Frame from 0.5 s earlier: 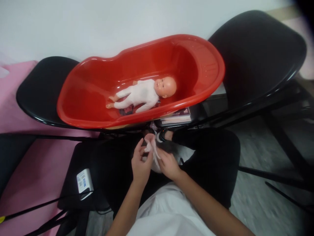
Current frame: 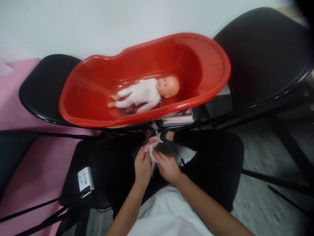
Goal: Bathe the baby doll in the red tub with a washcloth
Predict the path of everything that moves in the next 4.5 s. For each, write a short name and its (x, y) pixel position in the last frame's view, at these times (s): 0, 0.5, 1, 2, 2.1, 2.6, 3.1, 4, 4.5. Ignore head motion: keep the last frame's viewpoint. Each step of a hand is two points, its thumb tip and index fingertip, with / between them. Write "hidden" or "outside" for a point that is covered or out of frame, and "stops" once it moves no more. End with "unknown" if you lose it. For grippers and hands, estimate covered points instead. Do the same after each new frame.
white patterned washcloth: (153, 151) (150, 147) (143, 155) (165, 155) (165, 156) (161, 155) (159, 160) (151, 158) (151, 154)
left hand: (149, 149)/(152, 143) (147, 147)/(148, 145) (140, 151)/(137, 155) (165, 158)/(164, 153) (159, 152)/(161, 150) (154, 149)/(156, 145) (152, 149)/(157, 145) (141, 145)/(149, 143) (144, 147)/(143, 145)
right hand: (158, 161)/(149, 150) (152, 169)/(145, 154) (153, 164)/(151, 158) (170, 146)/(170, 144) (171, 145)/(168, 140) (165, 147)/(161, 147) (162, 151)/(160, 146) (158, 163)/(152, 150) (164, 156)/(160, 153)

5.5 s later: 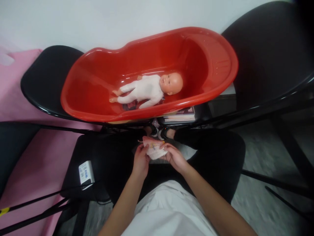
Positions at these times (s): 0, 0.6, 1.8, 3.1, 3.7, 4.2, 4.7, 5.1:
white patterned washcloth: (155, 149) (156, 150) (155, 152) (153, 150) (152, 148) (154, 152) (160, 156) (165, 152)
left hand: (149, 145)/(146, 145) (149, 148)/(147, 152) (149, 150)/(148, 152) (146, 152)/(143, 156) (145, 152)/(141, 150) (155, 153)/(154, 148) (158, 161)/(157, 148) (160, 159)/(157, 158)
right hand: (165, 149)/(163, 148) (163, 148)/(160, 148) (159, 150)/(157, 150) (160, 151)/(161, 152) (160, 154)/(160, 155) (156, 159)/(151, 147) (160, 155)/(156, 152) (171, 145)/(169, 148)

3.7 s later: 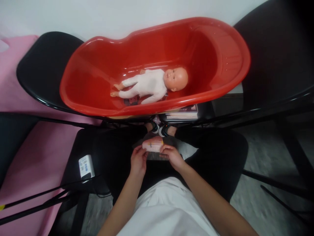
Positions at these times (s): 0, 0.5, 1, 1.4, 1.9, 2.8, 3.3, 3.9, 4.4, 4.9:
white patterned washcloth: (153, 145) (155, 149) (161, 153) (167, 150) (168, 144) (160, 144) (162, 147) (161, 153) stops
left hand: (146, 149)/(142, 147) (156, 150)/(155, 145) (158, 157)/(158, 145) (160, 156)/(158, 155) (160, 148)/(160, 152) (155, 140)/(159, 139) (155, 143)/(153, 140) (158, 145)/(157, 145) (155, 142)/(157, 147) (154, 141)/(156, 146)
right hand: (162, 151)/(161, 152) (157, 156)/(153, 144) (161, 152)/(157, 149) (173, 143)/(170, 145) (178, 134)/(175, 135) (157, 154)/(155, 139) (164, 146)/(161, 139) (165, 144)/(163, 142) (167, 140)/(166, 146) (166, 139)/(164, 145)

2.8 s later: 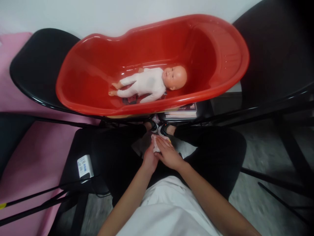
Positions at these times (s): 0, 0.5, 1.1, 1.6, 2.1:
white patterned washcloth: (159, 143) (161, 146) (161, 152) stops
left hand: (154, 139)/(158, 138) (154, 142)/(152, 140) (157, 144)/(156, 144) stops
right hand: (156, 153)/(154, 139) (163, 145)/(160, 138) (164, 143)/(162, 141) (166, 140)/(165, 145) (165, 138)/(163, 144)

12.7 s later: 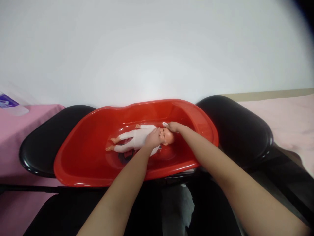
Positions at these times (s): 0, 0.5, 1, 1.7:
white patterned washcloth: (166, 125) (176, 127) (162, 133) (146, 137)
baby doll with white body: (141, 138) (141, 138) (142, 139) (140, 131)
left hand: (166, 140)/(161, 129) (157, 146)/(156, 133) (148, 149)/(156, 139) (138, 131)/(141, 127)
right hand: (161, 124)/(166, 129) (171, 118)/(175, 122) (158, 132)/(160, 133) (149, 141)/(149, 141)

